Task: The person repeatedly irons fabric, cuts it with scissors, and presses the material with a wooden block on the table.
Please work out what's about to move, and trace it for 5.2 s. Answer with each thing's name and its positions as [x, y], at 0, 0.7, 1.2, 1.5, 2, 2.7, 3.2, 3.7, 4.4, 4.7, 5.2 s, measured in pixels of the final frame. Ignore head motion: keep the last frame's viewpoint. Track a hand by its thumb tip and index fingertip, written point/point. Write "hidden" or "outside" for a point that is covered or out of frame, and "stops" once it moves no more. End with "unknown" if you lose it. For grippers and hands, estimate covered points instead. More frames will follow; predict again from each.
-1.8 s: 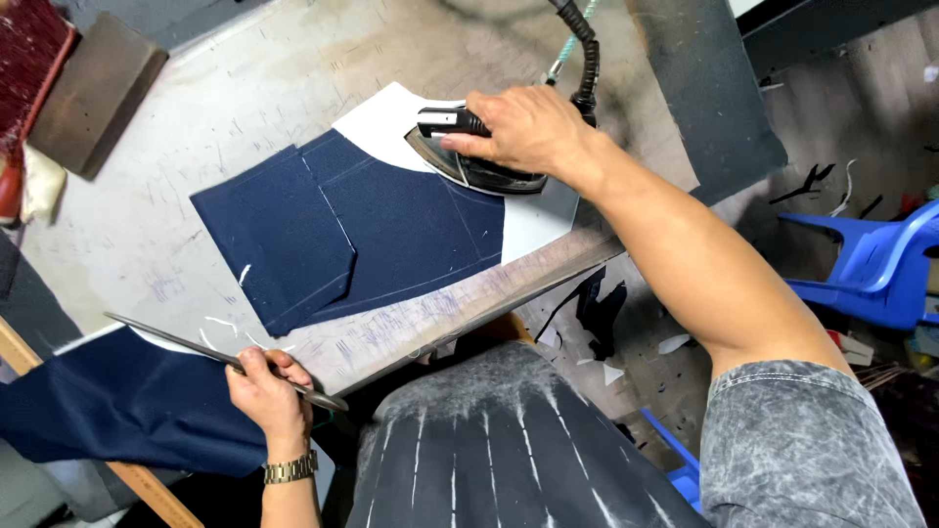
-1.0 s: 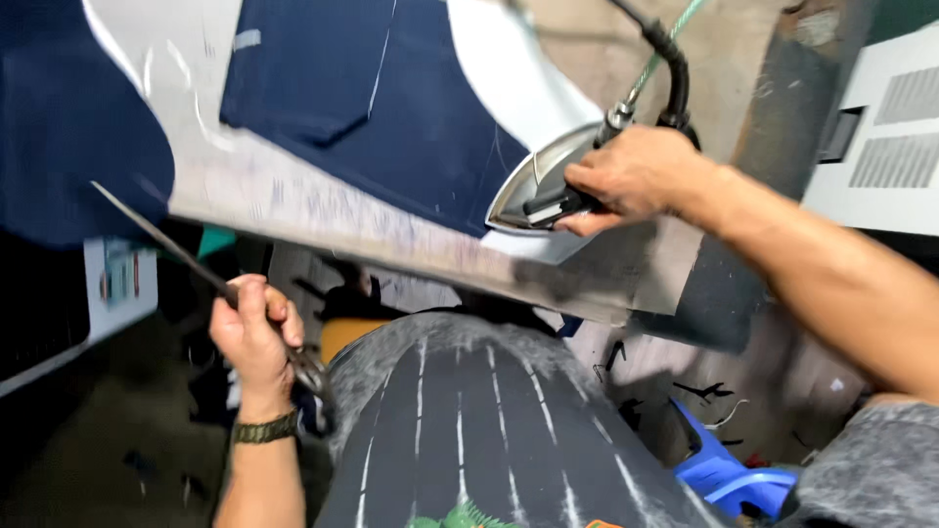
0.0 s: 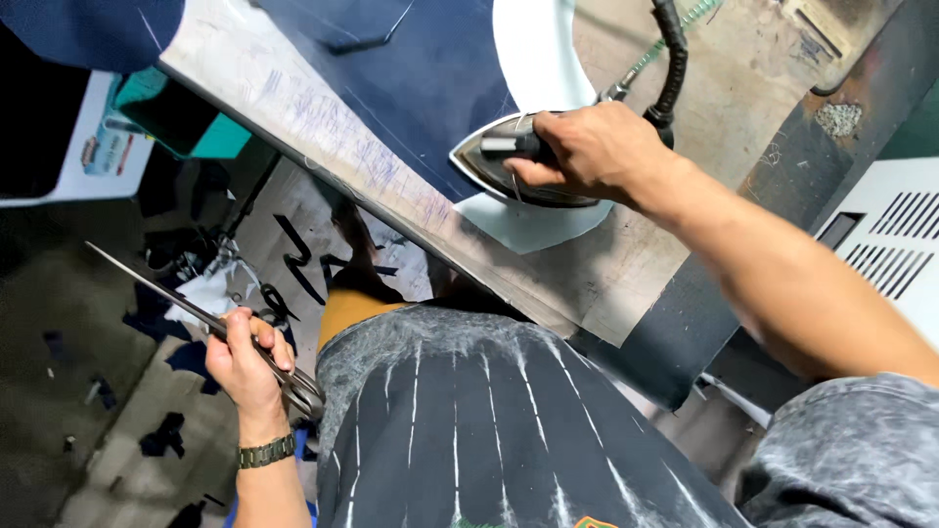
steam iron: [531, 158] [555, 171] [548, 149] [546, 160] [537, 173] [534, 166] stops
large tailor's scissors: [214, 326] [189, 131] [237, 100] [205, 101] [161, 117] [243, 81] [196, 83] [207, 59] [199, 51] [189, 36] [196, 32]
navy fabric piece with white interfacing: [88, 32] [88, 32] [88, 32] [88, 32] [88, 32] [88, 32] outside outside outside outside outside
left hand: [237, 312]/[253, 316] [215, 142]/[217, 154] [256, 116]/[259, 129] [231, 119]/[232, 132] [190, 133]/[197, 150] [171, 38]/[168, 4] outside outside outside outside outside
right hand: [512, 167]/[565, 151] [579, 93]/[578, 139] [566, 98]/[551, 125] [559, 97]/[552, 130] [565, 105]/[605, 124] [214, 146]/[228, 162] [162, 111]/[195, 161] [160, 86]/[201, 129] [144, 66]/[198, 120] [140, 52]/[184, 105] [141, 49]/[198, 95]

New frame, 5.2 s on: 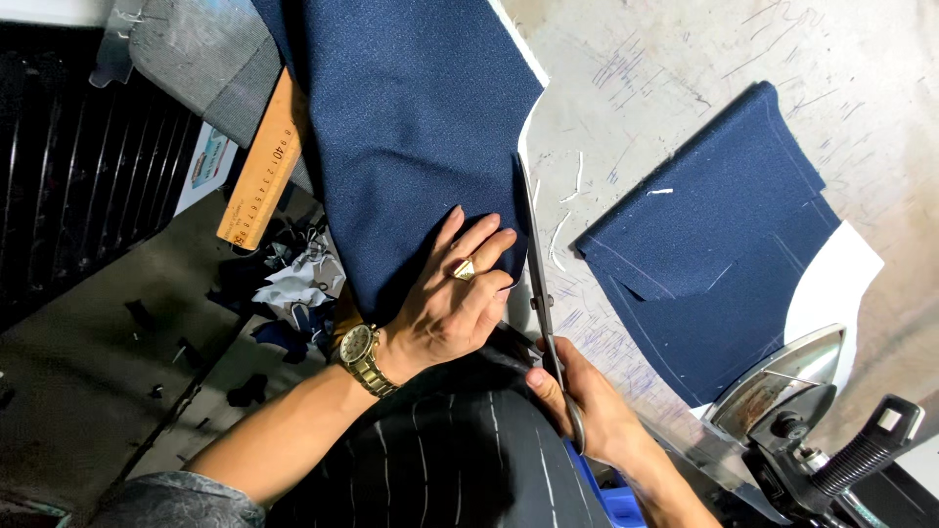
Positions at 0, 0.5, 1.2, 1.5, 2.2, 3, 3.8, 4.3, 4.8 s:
large tailor's scissors: [541, 302] [544, 304] [537, 304] [529, 304] [509, 293] [488, 272] [474, 239] [466, 232] [615, 260]
navy fabric piece with white interfacing: [415, 147] [416, 137] [415, 132] [417, 125] [409, 105] [395, 66] [387, 43] [391, 50] [389, 52]
left hand: [501, 291]/[504, 284] [498, 248]/[487, 269] [497, 255]/[487, 262] [489, 247]/[480, 255] [474, 252]/[473, 245] [449, 222]/[436, 223] [424, 202]/[406, 188] [422, 197]/[407, 197] [439, 172]/[419, 185]
right hand: [531, 372]/[531, 359] [535, 379]/[534, 372] [521, 371]/[529, 366] [513, 373]/[514, 370] [480, 357]/[487, 350] [447, 324]/[451, 323] [422, 282]/[426, 283] [401, 267]/[404, 285] [585, 345]/[578, 311]

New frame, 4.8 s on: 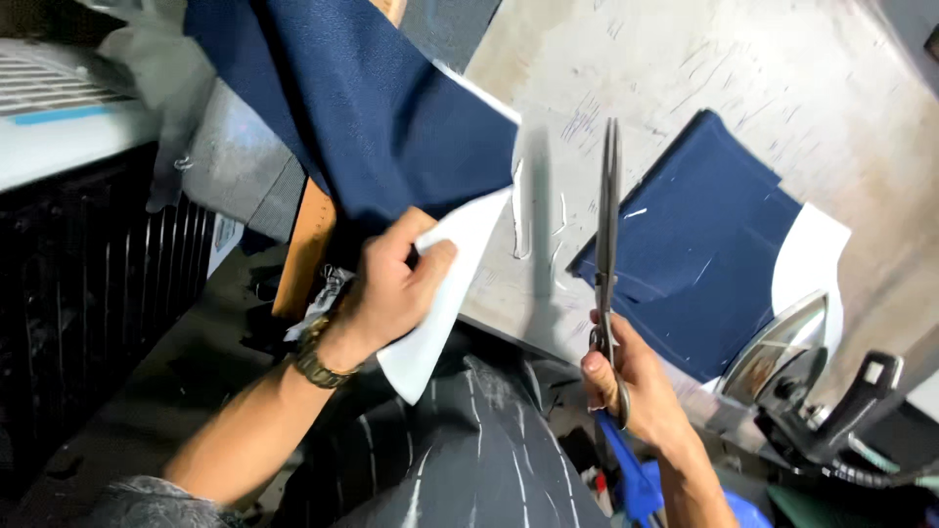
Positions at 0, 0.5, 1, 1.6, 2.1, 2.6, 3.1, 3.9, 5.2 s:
large tailor's scissors: [605, 279] [714, 246] [778, 262] [811, 266] [909, 330] [875, 345] [723, 227] [850, 124] [927, 91]
navy fabric piece with white interfacing: [712, 249] [712, 249] [712, 249] [708, 266] [727, 275] [719, 297] [715, 277] [638, 224] [698, 264]
navy fabric piece with white interfacing: [389, 147] [360, 127] [368, 95] stops
red hand brush: hidden hidden outside [602, 204] [486, 474] [617, 187] [629, 360] outside outside
left hand: [448, 244]/[434, 256] [346, 60]/[367, 57] outside [605, 194]/[574, 172] [464, 461]/[432, 443] [560, 276]/[535, 254] [542, 366]/[527, 360] [602, 54]/[614, 25] [709, 149]/[708, 143]
right hand: [590, 358]/[582, 324] [664, 297]/[709, 290] [703, 287]/[744, 303] [722, 305]/[767, 304] [880, 344]/[938, 362] [834, 369]/[905, 381] [603, 336]/[642, 290] [767, 187]/[789, 194] [834, 441]/[832, 428]

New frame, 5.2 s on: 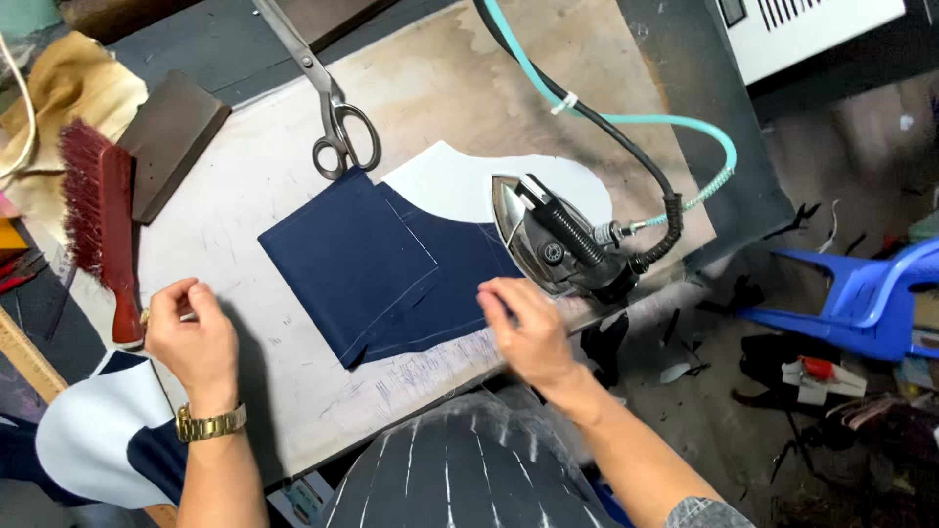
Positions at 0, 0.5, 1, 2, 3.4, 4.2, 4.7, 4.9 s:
steam iron: [550, 238] [545, 230] [556, 213] [553, 206] stops
large tailor's scissors: [315, 70] [315, 70] [315, 70] [315, 70] [376, 391] [341, 379] [333, 384] [339, 378]
navy fabric piece with white interfacing: [103, 437] [103, 437] [103, 437] [129, 434] [203, 465] stops
left hand: [193, 291]/[195, 287] [292, 327]/[278, 313] [302, 321]/[290, 311] [44, 460]/[8, 484] [253, 469]/[243, 459] [220, 450]/[232, 439] stops
right hand: [483, 300]/[477, 292] [524, 223]/[560, 235] [542, 254]/[567, 221] [293, 205]/[302, 205] [408, 426]/[436, 409] [347, 432]/[383, 389] [344, 443]/[377, 400] [350, 437]/[382, 389]

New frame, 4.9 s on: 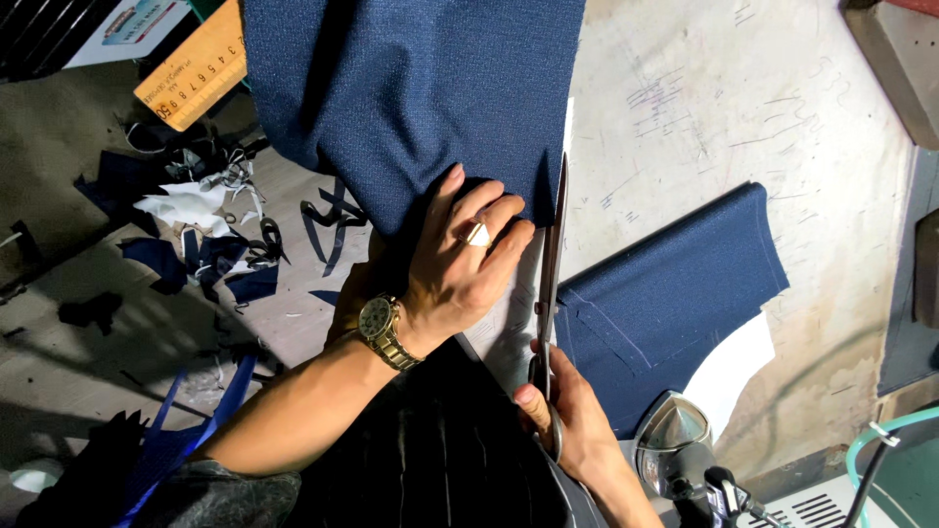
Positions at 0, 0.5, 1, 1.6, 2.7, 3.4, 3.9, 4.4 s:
steam iron: [682, 462] [682, 462] [682, 462] [682, 462] [682, 462] [668, 455] [630, 465] [674, 460]
large tailor's scissors: [546, 308] [543, 309] [548, 270] [573, 281] [674, 476] outside outside outside
navy fabric piece with white interfacing: [423, 110] [420, 106] [419, 105] [418, 93] outside stops
dark wooden block: [927, 268] [927, 268] [927, 268] [927, 268] [927, 268] [927, 268] [935, 297] outside
left hand: [509, 223]/[524, 229] [507, 221]/[520, 231] [505, 218]/[521, 227] [507, 216]/[521, 228] [591, 453]/[611, 390] [847, 283]/[879, 279] [930, 330]/outside outside
right hand: [520, 392]/[523, 352] [517, 387]/[518, 359] [521, 360]/[527, 318] [569, 396]/[526, 326] [502, 435]/[537, 406] [690, 511]/[729, 517] [691, 526]/[669, 521] [749, 520]/[731, 510]

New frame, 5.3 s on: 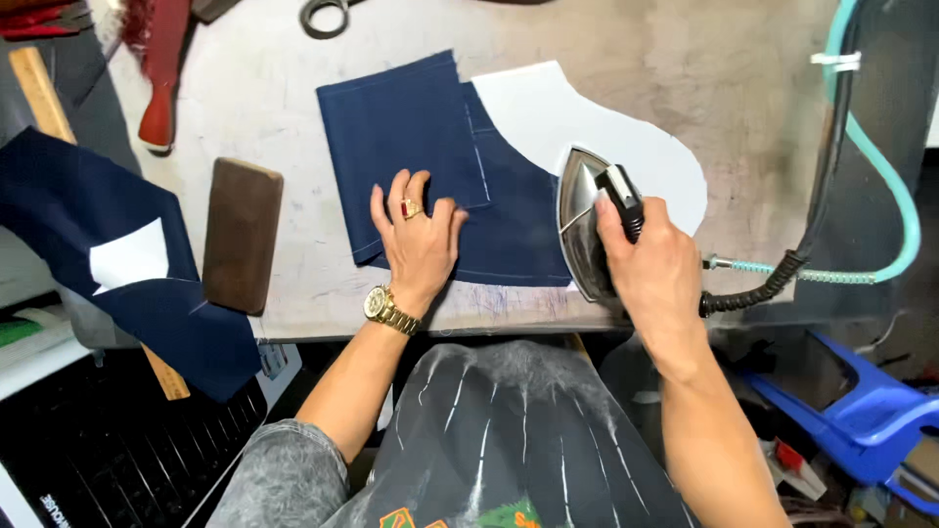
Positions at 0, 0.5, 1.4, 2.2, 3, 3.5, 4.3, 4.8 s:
steam iron: [605, 223] [553, 202] [474, 125] [434, 189] [653, 209] [662, 251] [586, 199] [506, 159]
navy fabric piece with white interfacing: [491, 176] [457, 177] [423, 182] stops
dark wooden block: [242, 235] [242, 235] [238, 265] [219, 279] [266, 345] [315, 256] [360, 241] [311, 196]
left hand: [465, 207]/[447, 207] [316, 199]/[324, 207] [257, 257]/[190, 240] [258, 303]/[178, 296] [323, 357]/[252, 375] [375, 286]/[296, 274] [394, 272]/[351, 246] [336, 228]/[299, 189]
right hand: [599, 208]/[635, 228] [520, 176]/[563, 202] [411, 93]/[469, 102] [362, 195]/[413, 176] [644, 244]/[696, 221] [667, 240]/[700, 265] [582, 168]/[608, 197] [459, 149]/[509, 156]

